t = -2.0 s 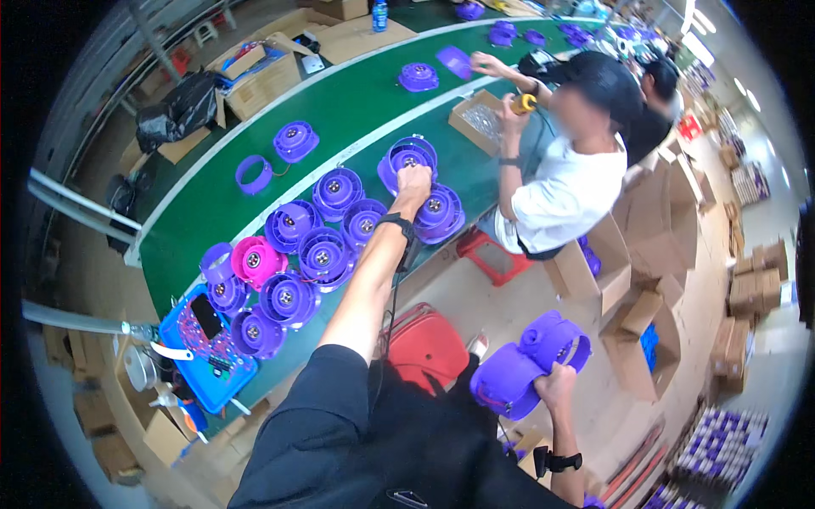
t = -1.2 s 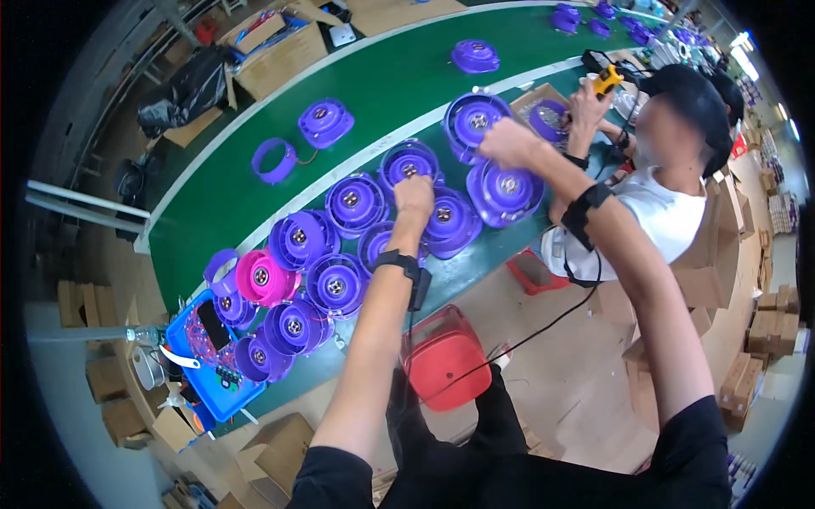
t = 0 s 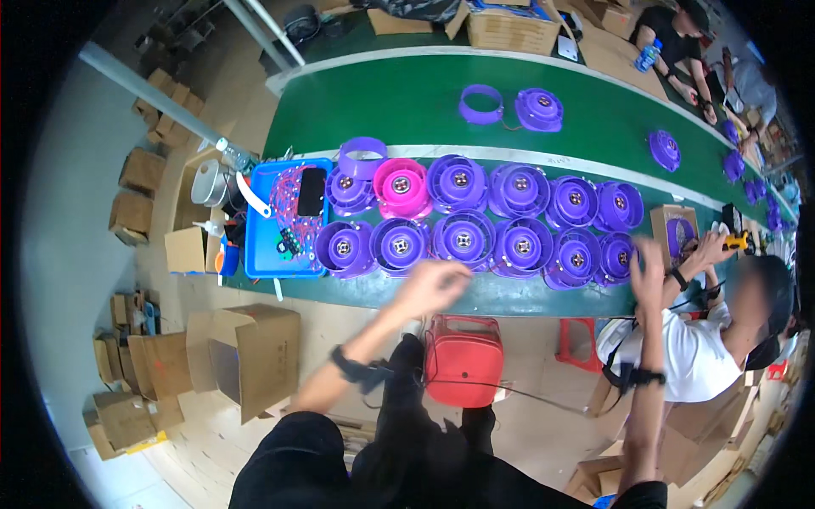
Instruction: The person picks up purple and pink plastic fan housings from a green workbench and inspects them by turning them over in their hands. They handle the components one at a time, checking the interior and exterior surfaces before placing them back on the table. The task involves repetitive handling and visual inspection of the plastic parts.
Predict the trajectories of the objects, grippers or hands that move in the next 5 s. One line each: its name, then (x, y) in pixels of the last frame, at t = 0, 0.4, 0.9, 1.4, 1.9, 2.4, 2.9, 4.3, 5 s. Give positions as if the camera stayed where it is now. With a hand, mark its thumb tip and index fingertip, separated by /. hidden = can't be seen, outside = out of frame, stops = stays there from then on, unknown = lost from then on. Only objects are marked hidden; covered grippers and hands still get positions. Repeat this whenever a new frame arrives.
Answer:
purple plastic ring with wire: (363, 157) (368, 163) (351, 184) (349, 140) (328, 99) stops
purple fan base with motor: (349, 190) (349, 190) (349, 190) (344, 135) (377, 100) stops
purple plastic ring with wire: (343, 248) (343, 248) (343, 248) (343, 248) (343, 248) (343, 248) (352, 233) (342, 187) (342, 187)
purple fan base with motor: (345, 249) (345, 249) (345, 249) (345, 249) (345, 249) (345, 249) (354, 236) (347, 196) (347, 196)
left hand: (462, 284)/(469, 276) (361, 161)/(350, 161) (347, 178)/(349, 175) (338, 145)/(339, 145) (327, 113)/(332, 119) (345, 225)/(360, 210) (345, 220)/(359, 212) (387, 281)/(391, 261) (426, 358)/(425, 361)
right hand: (635, 255)/(637, 241) (537, 441)/(526, 434) (525, 423)/(519, 409) (497, 449)/(490, 437) (492, 442)/(487, 430) (482, 437)/(478, 426) (479, 429)/(475, 417) (530, 398)/(523, 384) (523, 322)/(520, 320)

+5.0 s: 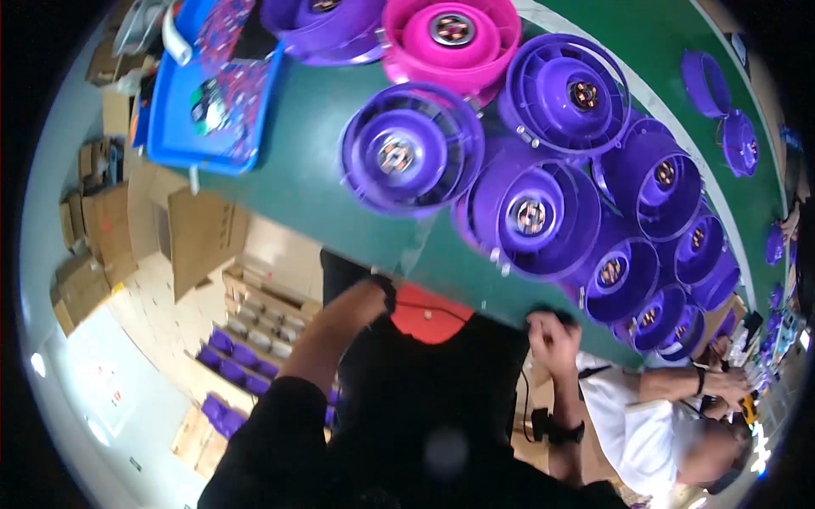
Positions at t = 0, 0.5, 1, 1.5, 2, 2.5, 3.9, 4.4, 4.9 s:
purple plastic ring with wire: (318, 15) (318, 15) (318, 15) (318, 15) (318, 15) (318, 15) (318, 15) (318, 15) outside
left hand: (391, 277)/(390, 277) (372, 220)/(374, 220) (381, 201)/(386, 195) (372, 200)/(391, 186) (341, 244)/(358, 247) (238, 44)/(246, 12) (257, 8)/outside outside outside
right hand: (535, 321)/(534, 316) (540, 334)/(545, 328) (558, 311)/(560, 308) (560, 301)/(570, 290) (533, 287)/(531, 279) (430, 287)/(421, 271) (439, 284)/(426, 278) (474, 447)/(489, 397) (528, 365)/(532, 297)

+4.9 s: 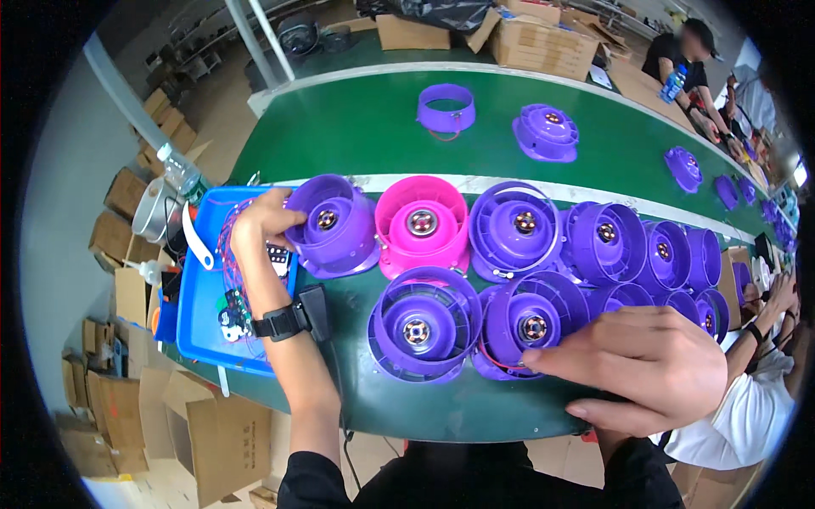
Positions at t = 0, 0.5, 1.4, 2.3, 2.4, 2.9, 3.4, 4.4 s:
purple plastic ring with wire: (329, 218) (325, 212) (320, 119) (535, 254) (547, 243) (550, 185) (569, 175) (552, 222)
left hand: (304, 216)/(302, 199) (294, 211)/(300, 194) (276, 127)/(262, 114) (475, 284)/(506, 193) (488, 281)/(507, 184) (463, 215)/(479, 149) (479, 214)/(470, 118) (512, 266)/(512, 174)
right hand: (579, 409)/(547, 355) (589, 407)/(556, 349) (597, 287)/(577, 253) (578, 313)/(588, 217) (593, 302)/(604, 216) (599, 267)/(628, 172) (599, 257)/(656, 104) (578, 300)/(637, 166)

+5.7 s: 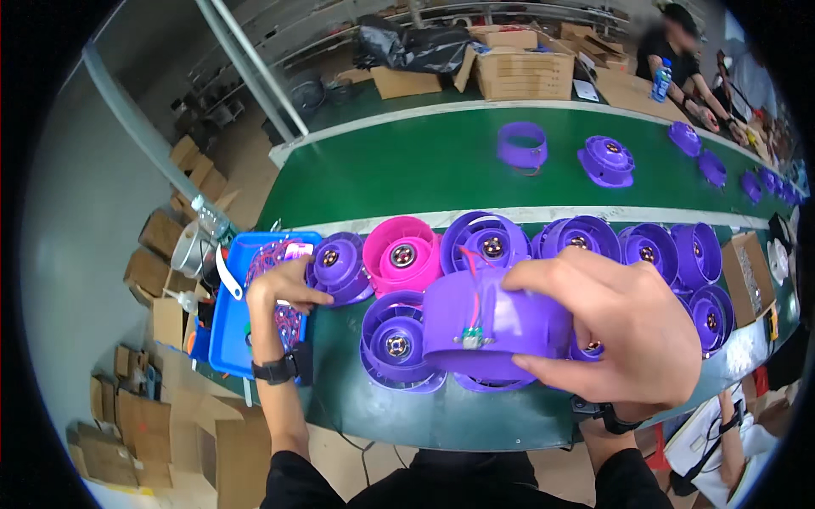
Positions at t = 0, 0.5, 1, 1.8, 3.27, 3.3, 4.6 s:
purple plastic ring with wire: (494, 323) (501, 330) (416, 201) (358, 179) stops
purple fan base with motor: (339, 267) (410, 143) stops
pink plastic ring with wire: (402, 252) (402, 252) (402, 252) (402, 254) (364, 181) (363, 180) (411, 200)
left hand: (329, 300)/(312, 260) (373, 257)/(367, 206) (360, 207)/(353, 169) (385, 234)/(390, 227) (330, 179)/(339, 174) (327, 177)/(339, 173) (364, 224)/(347, 177)
right hand: (536, 357)/(519, 286) (542, 368)/(524, 295) (523, 329)/(507, 241) (525, 347)/(497, 285) (519, 339)/(485, 272) (517, 338)/(483, 271) (445, 295)/(491, 151)

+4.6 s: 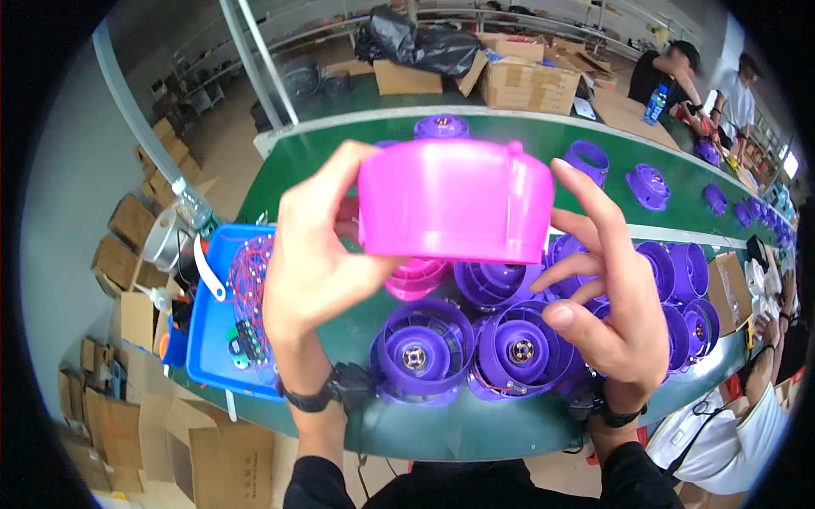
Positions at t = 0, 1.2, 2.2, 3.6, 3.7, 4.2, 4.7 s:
pink plastic ring with wire: (456, 204) (529, 180) (559, 209) (605, 228) (605, 228) (649, 239) (624, 256)
left hand: (410, 227)/(396, 168) (547, 311)/(374, 91) (450, 272)/(396, 141) (430, 346)/(381, 157) (431, 352)/(388, 156) (513, 341)/(370, 122) (495, 328)/(363, 109)
right hand: (539, 314)/(565, 166) (526, 306)/(596, 160) (652, 241)/(579, 159) (505, 313)/(598, 125) (506, 314)/(595, 129) (533, 305)/(596, 141) (508, 378)/(636, 142)

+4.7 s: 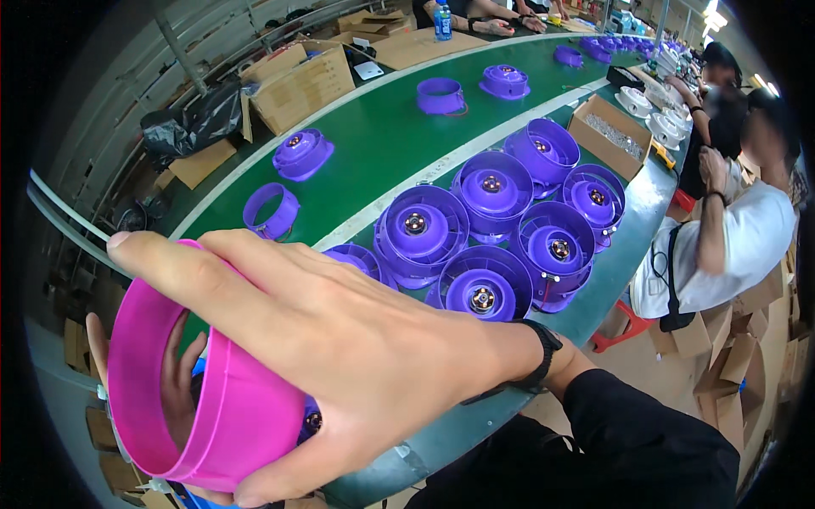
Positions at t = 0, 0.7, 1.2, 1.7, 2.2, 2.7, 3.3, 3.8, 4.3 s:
pink plastic ring with wire: (204, 369) (176, 365) (168, 379) (194, 321) (197, 302) stops
pink fan base with motor: (266, 331) (266, 331) (266, 331) (266, 331) (266, 331) (270, 330) (244, 274) (242, 257) (260, 242)
left hand: (238, 434)/(116, 298) (240, 466)/(123, 297) (216, 457)/(149, 274) (183, 370)/(179, 355) (195, 318)/(173, 310) (292, 346)/(258, 270) (249, 285)/(219, 254) (264, 289)/(247, 255) (277, 252)/(234, 222)
right hand: (266, 470)/(157, 227) (278, 444)/(171, 304) (265, 431)/(223, 275) (296, 391)/(236, 342) (311, 416)/(275, 382) (336, 428)/(294, 406) (346, 436)/(298, 417) (357, 437)/(308, 420) (355, 428)/(309, 412)

